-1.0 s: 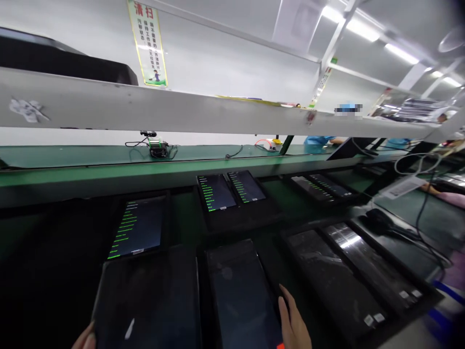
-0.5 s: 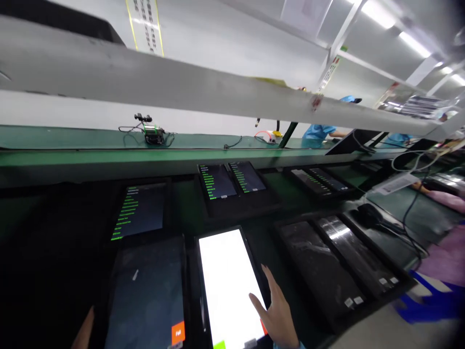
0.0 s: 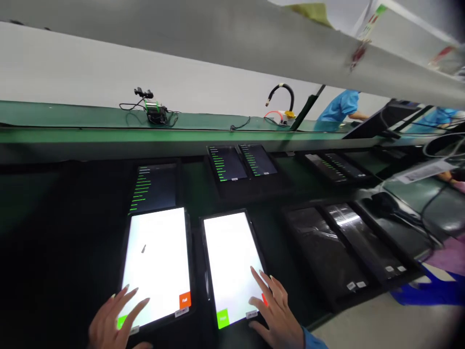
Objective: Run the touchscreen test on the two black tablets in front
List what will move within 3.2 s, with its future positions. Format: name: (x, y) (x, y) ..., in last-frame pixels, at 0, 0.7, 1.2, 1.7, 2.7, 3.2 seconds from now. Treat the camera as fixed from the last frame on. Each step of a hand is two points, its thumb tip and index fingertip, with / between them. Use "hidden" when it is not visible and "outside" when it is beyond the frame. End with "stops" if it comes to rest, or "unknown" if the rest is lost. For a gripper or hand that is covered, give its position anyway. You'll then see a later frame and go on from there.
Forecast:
clear protective screen film: (234, 267) (235, 242) (244, 244) (253, 245) (245, 248) (243, 252)
left hand: (147, 328)/(145, 299) (139, 328)/(137, 314) (125, 224)/(123, 216) (136, 218)/(139, 216) (139, 337)/(132, 307) (139, 333)/(145, 306)
right hand: (252, 320)/(252, 305) (265, 245)/(267, 246) unknown

